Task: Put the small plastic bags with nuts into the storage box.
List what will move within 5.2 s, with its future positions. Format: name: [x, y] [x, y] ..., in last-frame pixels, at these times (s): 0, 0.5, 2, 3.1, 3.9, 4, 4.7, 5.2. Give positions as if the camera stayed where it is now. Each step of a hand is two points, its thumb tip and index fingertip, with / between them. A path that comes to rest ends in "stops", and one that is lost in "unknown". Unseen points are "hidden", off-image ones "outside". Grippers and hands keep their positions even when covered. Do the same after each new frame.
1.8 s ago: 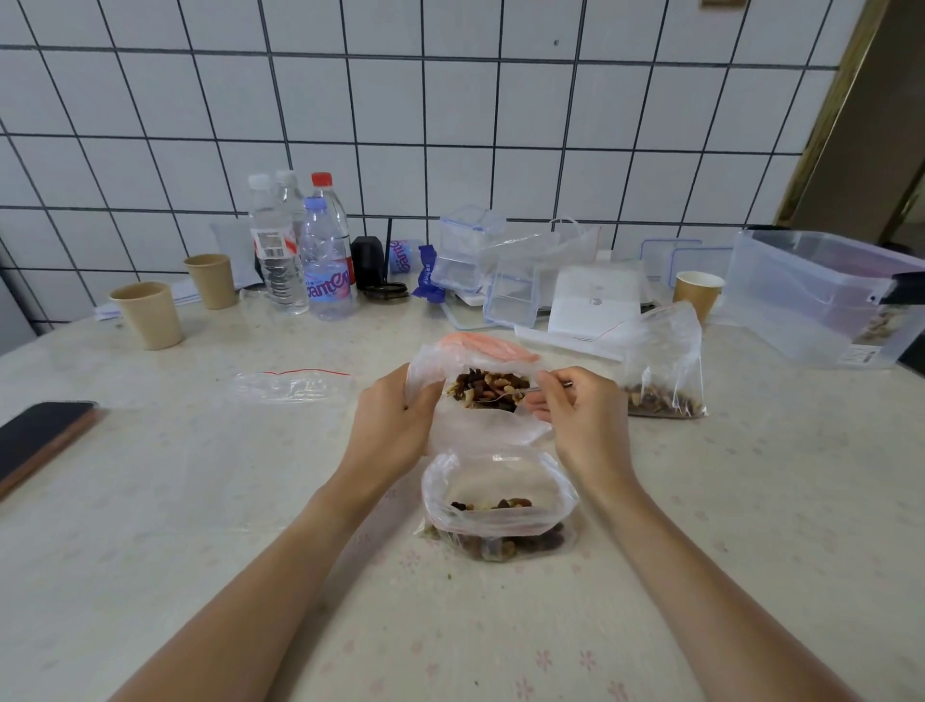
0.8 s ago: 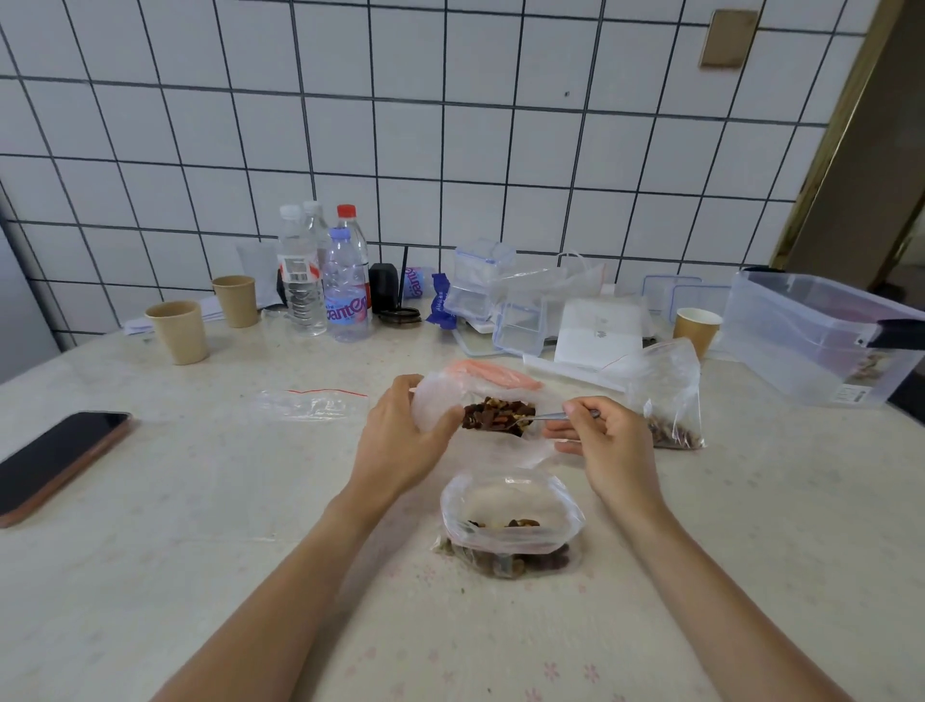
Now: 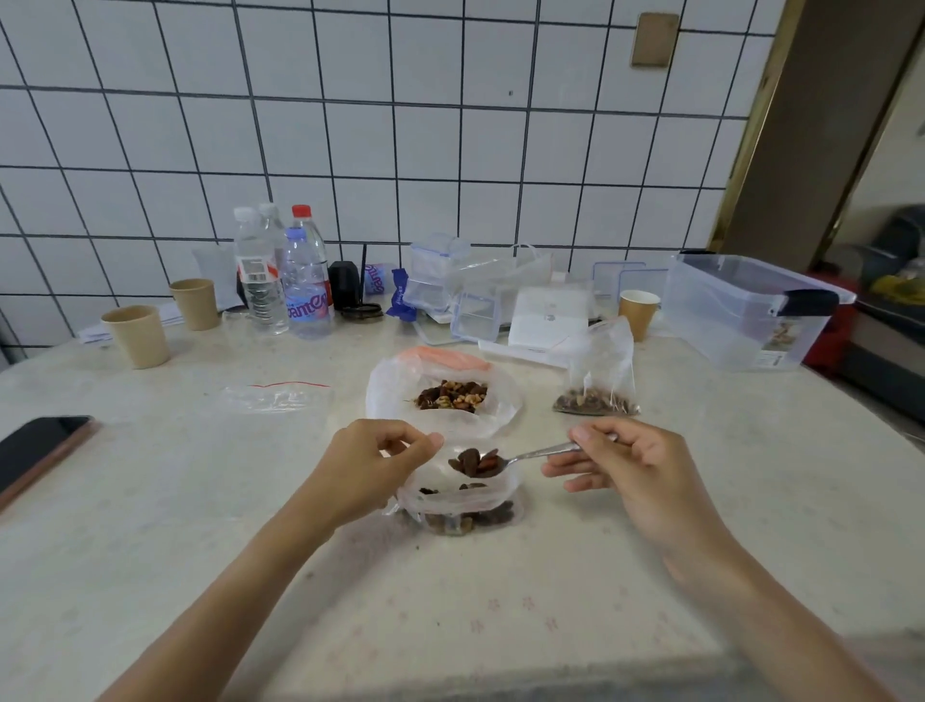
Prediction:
metal spoon: [538, 453] [514, 467] [494, 369] [508, 387] [504, 375] [508, 368] [535, 441] [536, 440]
left hand: [440, 429]/[431, 460] [431, 432]/[431, 447] [438, 332]/[439, 333] [460, 334]/[467, 326] [442, 335]/[435, 313] [431, 339]/[427, 323] [455, 427]/[449, 440] [456, 418]/[458, 424]
right hand: [579, 430]/[568, 438] [541, 485]/[534, 481] [511, 359]/[503, 363] [525, 371]/[514, 384] [532, 360]/[518, 373] [536, 352]/[522, 363] [572, 409]/[556, 428] [577, 428]/[558, 439]

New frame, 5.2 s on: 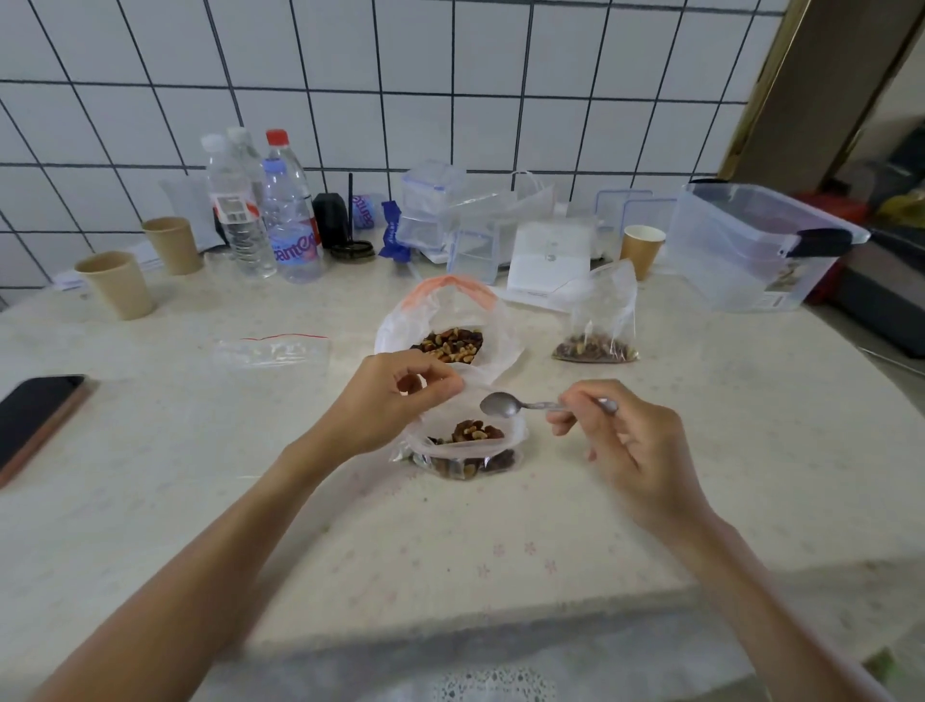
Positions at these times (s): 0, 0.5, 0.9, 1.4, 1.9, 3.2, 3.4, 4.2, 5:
metal spoon: [541, 405] [507, 320] [492, 317] [493, 332] [492, 336] [516, 404] [487, 430] [504, 331] [485, 338]
left hand: [459, 379]/[461, 384] [431, 286]/[393, 271] [461, 284]/[449, 291] [466, 282]/[467, 276] [460, 278]/[460, 266] [434, 381]/[431, 402] [439, 373]/[438, 391] [420, 311]/[384, 293] [435, 305]/[432, 306]
right hand: [582, 396]/[562, 404] [547, 289]/[528, 312] [509, 281]/[507, 300] [522, 317]/[507, 331] [522, 325]/[504, 337] [557, 371]/[535, 391] [506, 419]/[485, 425] [555, 307]/[530, 326] [513, 315]/[496, 333]

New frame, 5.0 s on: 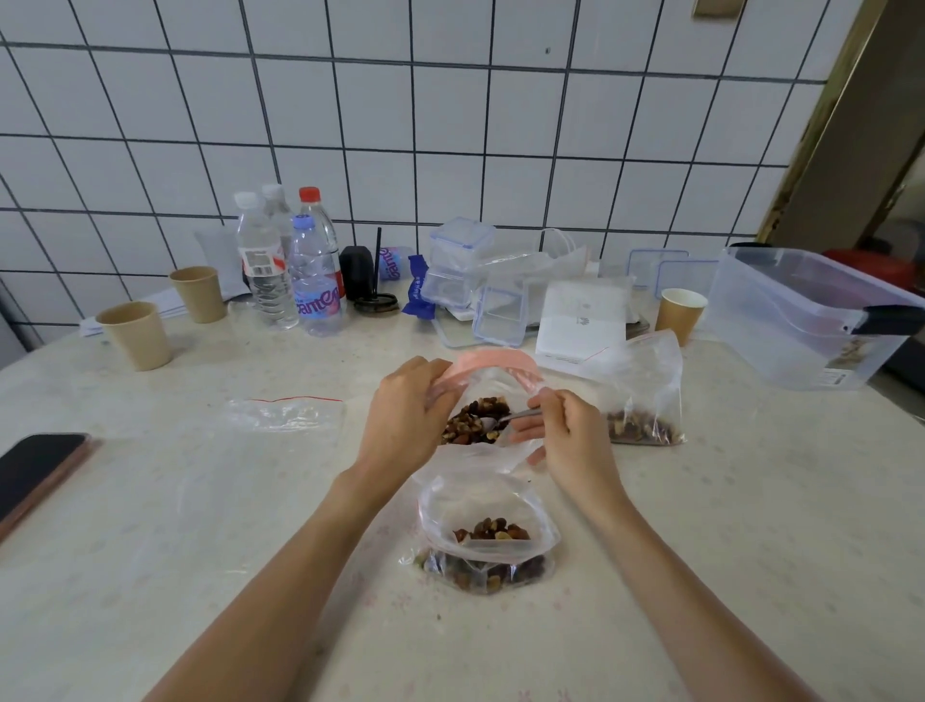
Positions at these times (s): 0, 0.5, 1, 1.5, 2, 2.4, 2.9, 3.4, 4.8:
metal spoon: [513, 417] [517, 421] [529, 413] [573, 453] [577, 603] [590, 573] [511, 449] [545, 483] [545, 483]
small zip bag with nuts: [486, 534] [486, 534] [486, 534] [486, 534] [481, 536] [477, 528] [477, 523] [478, 521] [503, 523]
left hand: [459, 376]/[456, 376] [451, 373]/[450, 366] [438, 371]/[434, 357] [441, 405]/[436, 419] [463, 474]/[461, 496] [452, 477]/[452, 501] [447, 478]/[453, 505] [427, 486]/[453, 501] [472, 490]/[474, 500]
right hand: [545, 391]/[525, 409] [552, 406]/[529, 419] [568, 398]/[543, 410] [624, 396]/[591, 423] [587, 511]/[566, 515] [638, 457]/[602, 473] [557, 412]/[536, 436] [555, 465]/[550, 488] [555, 504]/[527, 500]

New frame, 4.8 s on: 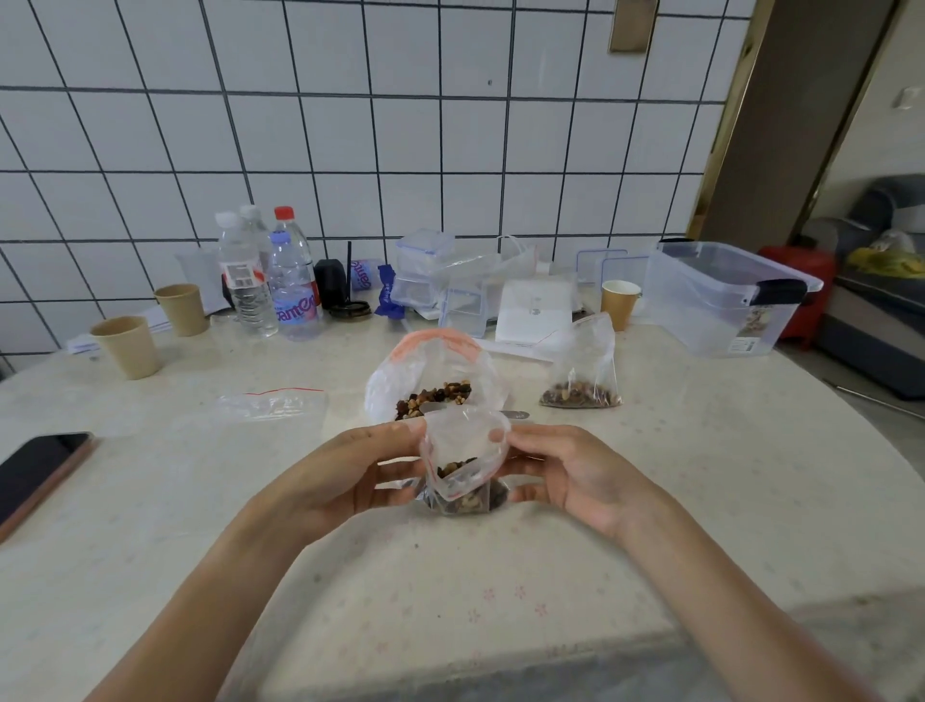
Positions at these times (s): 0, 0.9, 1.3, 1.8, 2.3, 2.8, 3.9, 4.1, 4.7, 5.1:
left hand: [434, 424]/[439, 442] [412, 437]/[392, 448] [435, 431]/[452, 428] [391, 417]/[394, 419] [418, 423]/[409, 462] [421, 459]/[434, 444] [428, 395]/[407, 445] [430, 385]/[440, 420] [398, 388]/[405, 387] [461, 389]/[433, 405]
right hand: [504, 439]/[483, 443] [496, 429]/[508, 444] [501, 425]/[474, 425] [519, 416]/[524, 411] [514, 418]/[514, 447] [505, 432]/[485, 441] [505, 415]/[502, 437] [494, 397]/[489, 420] [538, 387]/[549, 390] [500, 385]/[512, 401]

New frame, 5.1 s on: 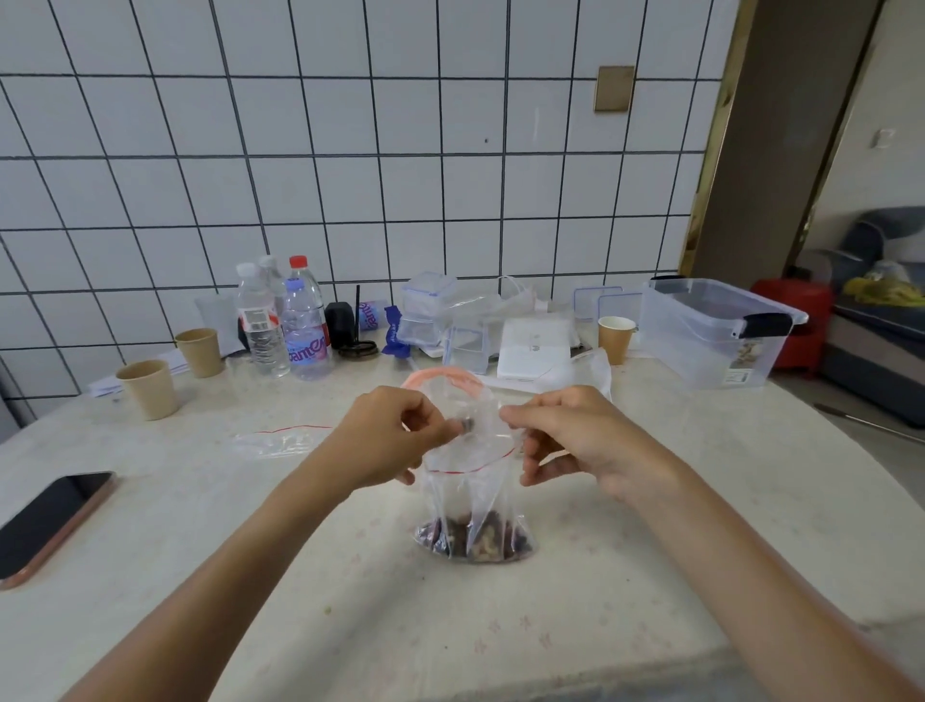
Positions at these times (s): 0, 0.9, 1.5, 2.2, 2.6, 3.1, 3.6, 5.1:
small zip bag with nuts: [473, 489] [481, 491] [493, 476] [487, 491] [487, 488] [478, 488] [480, 468] [586, 399]
left hand: [463, 424]/[438, 439] [445, 472]/[454, 432] [445, 421]/[411, 416] [443, 427]/[419, 413] [436, 429]/[427, 416] [428, 440]/[404, 415] [430, 468]/[441, 445] [498, 524]/[504, 521]
right hand: [500, 419]/[511, 434] [520, 426]/[515, 408] [488, 412]/[512, 408] [500, 434]/[539, 425] [522, 423]/[550, 409] [529, 430]/[551, 407] [534, 377]/[538, 365] [621, 393]/[600, 406]

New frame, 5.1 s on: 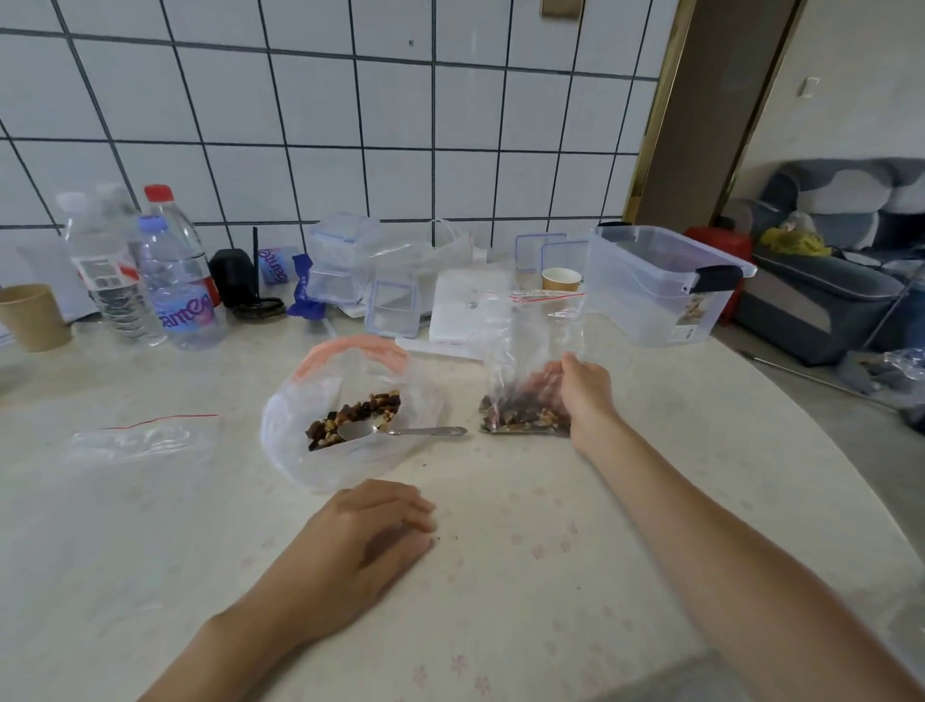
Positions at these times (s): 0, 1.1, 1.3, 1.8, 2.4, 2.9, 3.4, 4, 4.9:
empty clear zip bag: [10, 606] [10, 606] [10, 606] [26, 513] [299, 503] [322, 505] [318, 386] [323, 377] [329, 407]
left hand: [426, 535]/[434, 527] [92, 452]/[45, 451] [100, 466]/[43, 485] [71, 421]/[73, 420] [319, 404]/[316, 405] [304, 388]/[307, 430] [301, 368]/[315, 361] [320, 382]/[325, 392] [300, 385]/[298, 392]
right hand: [568, 357]/[545, 374] [312, 555]/[300, 492] [315, 550]/[309, 529] [314, 522]/[317, 498] [409, 355]/[400, 382] [437, 372]/[421, 370] [424, 358]/[419, 361] [393, 390]/[383, 397] [402, 388]/[428, 391]

